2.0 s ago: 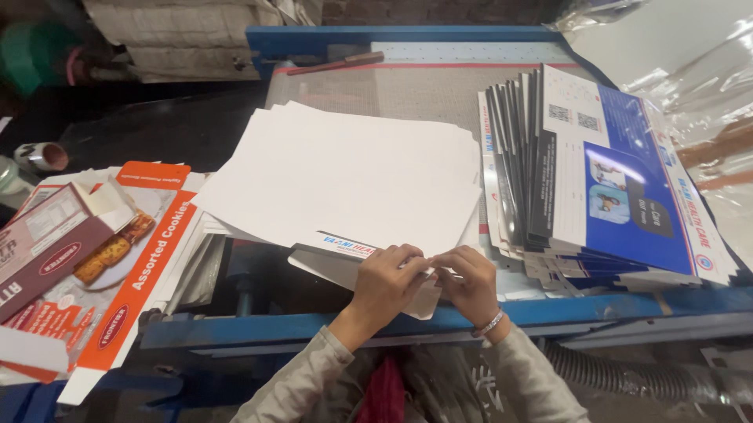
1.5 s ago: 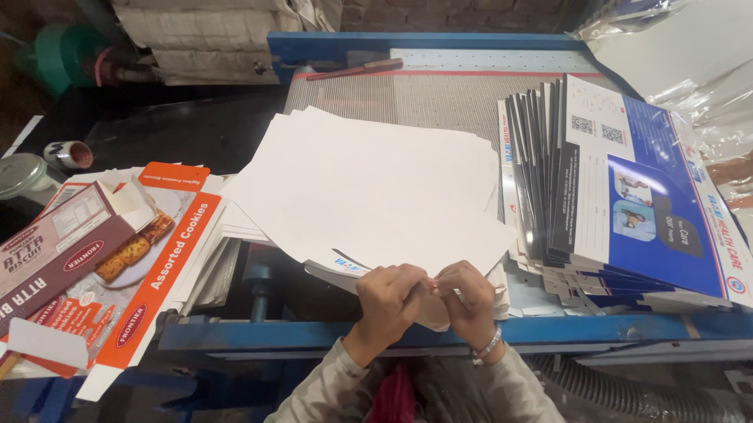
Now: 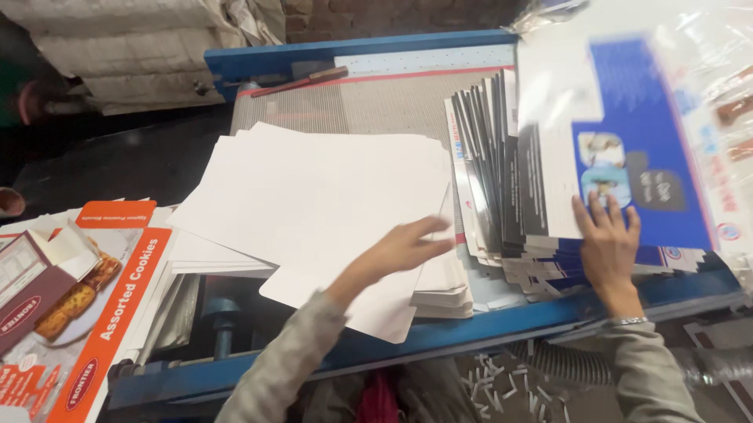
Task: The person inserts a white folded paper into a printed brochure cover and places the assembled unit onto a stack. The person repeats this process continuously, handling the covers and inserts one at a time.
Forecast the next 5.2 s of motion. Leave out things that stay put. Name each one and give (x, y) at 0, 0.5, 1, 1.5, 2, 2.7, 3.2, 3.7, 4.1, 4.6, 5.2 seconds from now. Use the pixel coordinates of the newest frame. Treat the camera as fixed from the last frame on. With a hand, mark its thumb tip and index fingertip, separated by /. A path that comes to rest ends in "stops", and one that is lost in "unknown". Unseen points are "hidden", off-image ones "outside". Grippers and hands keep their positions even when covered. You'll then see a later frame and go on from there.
blue and white printed folder: (618, 141) (590, 171) stops
blue and white printed folder: (324, 211) (324, 211) (317, 214) (317, 202) (307, 192) (312, 196) (320, 191) (318, 193) (313, 197) (305, 199) (310, 196)
left hand: (450, 243)/(447, 226) (315, 340)/(303, 282) (323, 319)/(334, 290) (363, 289)/(371, 279) (398, 253)/(394, 240) (415, 261)/(417, 256) (414, 264)/(412, 261) (404, 266)/(406, 258) (409, 263)/(405, 262) (411, 256)/(400, 257) (409, 248)/(400, 249)
right hand: (595, 225)/(576, 195) (524, 265)/(509, 215) (494, 277)/(489, 243) (423, 286)/(417, 278) (420, 248)/(418, 243) (421, 255)/(424, 247) (419, 258)/(418, 251) (411, 258)/(413, 253) (447, 274)/(456, 267) (436, 266)/(440, 261) (535, 346)/(543, 334)

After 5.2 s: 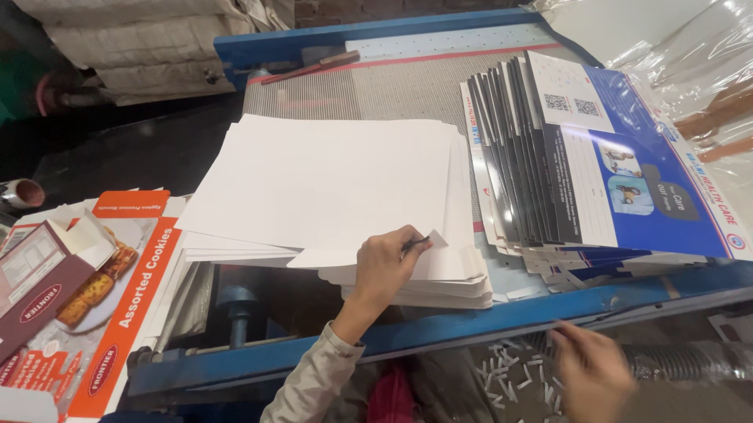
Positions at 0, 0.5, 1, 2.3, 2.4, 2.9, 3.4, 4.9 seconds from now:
blue and white printed folder: (327, 190) (312, 195) (323, 182) (326, 170) (327, 168) (327, 180) (336, 195) (353, 196)
left hand: (429, 242)/(419, 243) (432, 248)/(423, 249) (376, 221)/(369, 203) (376, 222)/(380, 199) (379, 218)/(380, 194) (348, 209)/(340, 187) (400, 247)/(394, 221) (422, 262)/(423, 258)
right hand: (560, 344)/(569, 331) (436, 256)/(441, 248) (447, 239)/(453, 237) (393, 206)/(387, 176) (406, 200)/(394, 170) (408, 198)/(406, 168) (421, 265)/(420, 243) (435, 265)/(434, 260)

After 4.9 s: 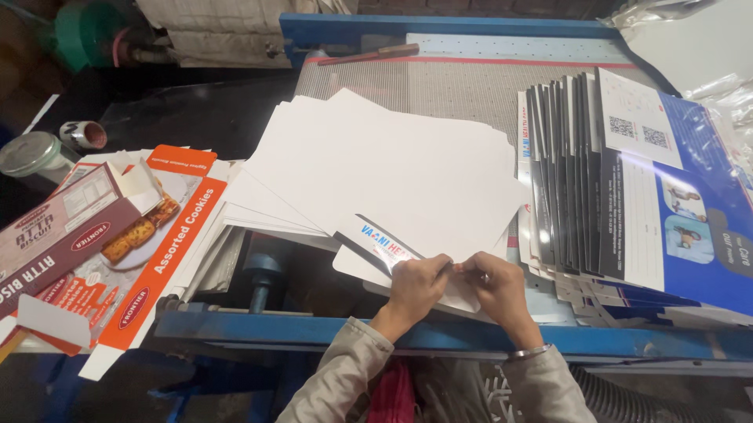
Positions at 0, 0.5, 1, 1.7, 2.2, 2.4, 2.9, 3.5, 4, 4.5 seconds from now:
blue and white printed folder: (394, 188) (395, 194) (402, 188) (498, 172) outside (715, 201) (709, 201) (699, 199) stops
blue and white printed folder: hidden hidden hidden (387, 198) (387, 198) (387, 198) (387, 198) (382, 195) (379, 179) (373, 180)
left hand: (451, 266)/(452, 263) (452, 249)/(444, 266) (452, 271)/(459, 266) (300, 149)/(299, 151) (417, 272)/(407, 214) (407, 293)/(398, 246) (412, 320)/(406, 265) (421, 322)/(417, 262) (399, 223)/(392, 202) (490, 262)/(491, 248)
right hand: (463, 272)/(463, 267) (453, 275)/(464, 270) (467, 275)/(473, 271) (634, 220)/(666, 196) outside outside outside (469, 321)/(468, 290) (490, 234)/(489, 242) (506, 263)/(507, 250)

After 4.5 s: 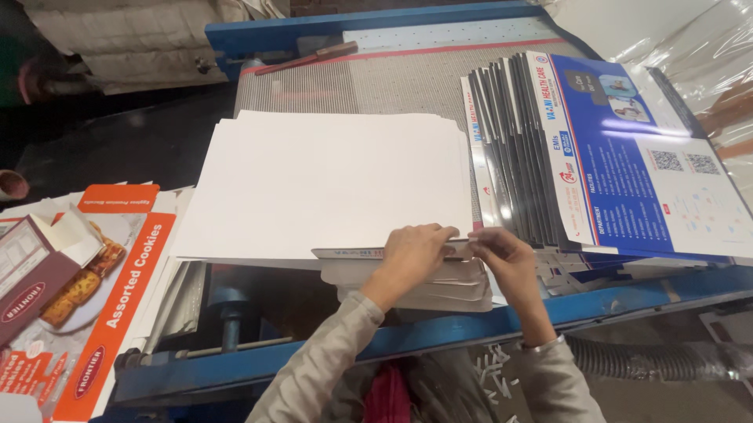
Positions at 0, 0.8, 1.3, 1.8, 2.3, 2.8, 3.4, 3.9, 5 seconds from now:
blue and white printed folder: (329, 188) (336, 187) (339, 187) (335, 186) (326, 186) (324, 180) (324, 172) (322, 170) (333, 180)
left hand: (456, 248)/(455, 234) (463, 255)/(461, 248) (454, 252)/(457, 248) (453, 254)/(456, 249) (452, 238)/(443, 236) (429, 235)/(423, 223) (372, 218)/(366, 190) (369, 237)/(368, 217) (396, 258)/(389, 226)
right hand: (472, 246)/(471, 234) (471, 248)/(472, 239) (467, 251)/(468, 241) (466, 248)/(470, 244) (527, 294)/(528, 279) (451, 236)/(453, 229) (447, 220)/(456, 225) (356, 232)/(354, 191) (420, 288)/(425, 254)

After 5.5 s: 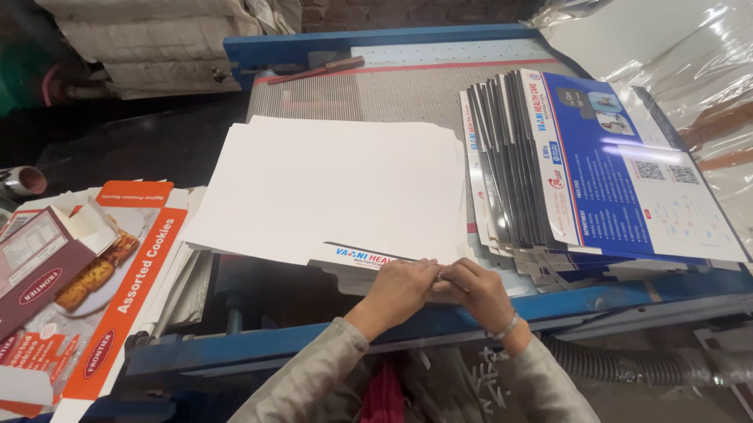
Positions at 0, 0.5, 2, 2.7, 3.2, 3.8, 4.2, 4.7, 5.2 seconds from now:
blue and white printed folder: (335, 194) (349, 200) (622, 167) (616, 163) stops
left hand: (430, 284)/(434, 269) (397, 283)/(405, 272) (352, 290)/(331, 246) (429, 308)/(415, 244) (456, 259)/(445, 250) (433, 244)/(433, 234) (431, 247)/(433, 236) stops
right hand: (438, 286)/(443, 274) (462, 279)/(461, 277) (713, 234)/(715, 249) (451, 290)/(451, 247) (451, 241)/(455, 238) (438, 235)/(438, 223) (437, 235)/(437, 229) (443, 238)/(441, 226) (431, 238)/(436, 235)

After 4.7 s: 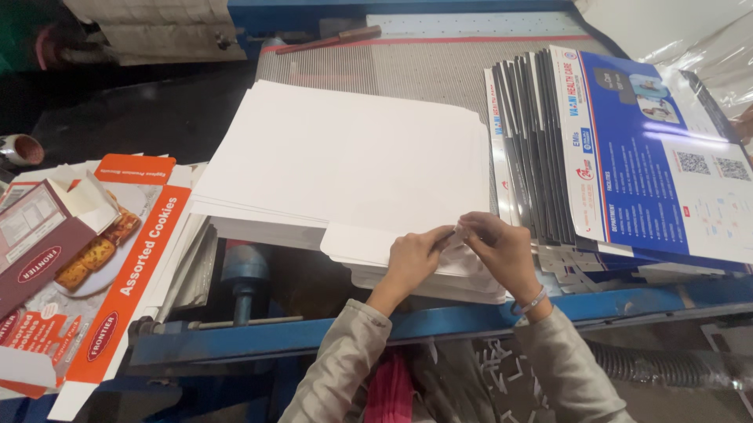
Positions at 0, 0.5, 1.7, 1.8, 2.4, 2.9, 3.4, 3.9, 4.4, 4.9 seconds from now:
blue and white printed folder: (353, 165) (349, 164) (354, 165) (350, 158) (343, 144) (341, 150) (348, 154) (345, 173) (344, 182) (356, 189)
left hand: (447, 240)/(452, 227) (446, 241)/(450, 226) (466, 231)/(466, 219) (442, 224)/(436, 204) (389, 186)/(388, 162) (388, 199)/(392, 170) (400, 214)/(402, 188) (438, 273)/(431, 235) (441, 252)/(435, 253) (340, 262)/(355, 249)
right hand: (466, 234)/(464, 221) (452, 232)/(457, 229) (474, 230)/(474, 222) (471, 224)/(473, 216) (468, 204)/(470, 207) (402, 195)/(406, 153) (426, 212)/(435, 205) (448, 263)/(443, 252) (460, 263)/(452, 252) (477, 294)/(470, 293)

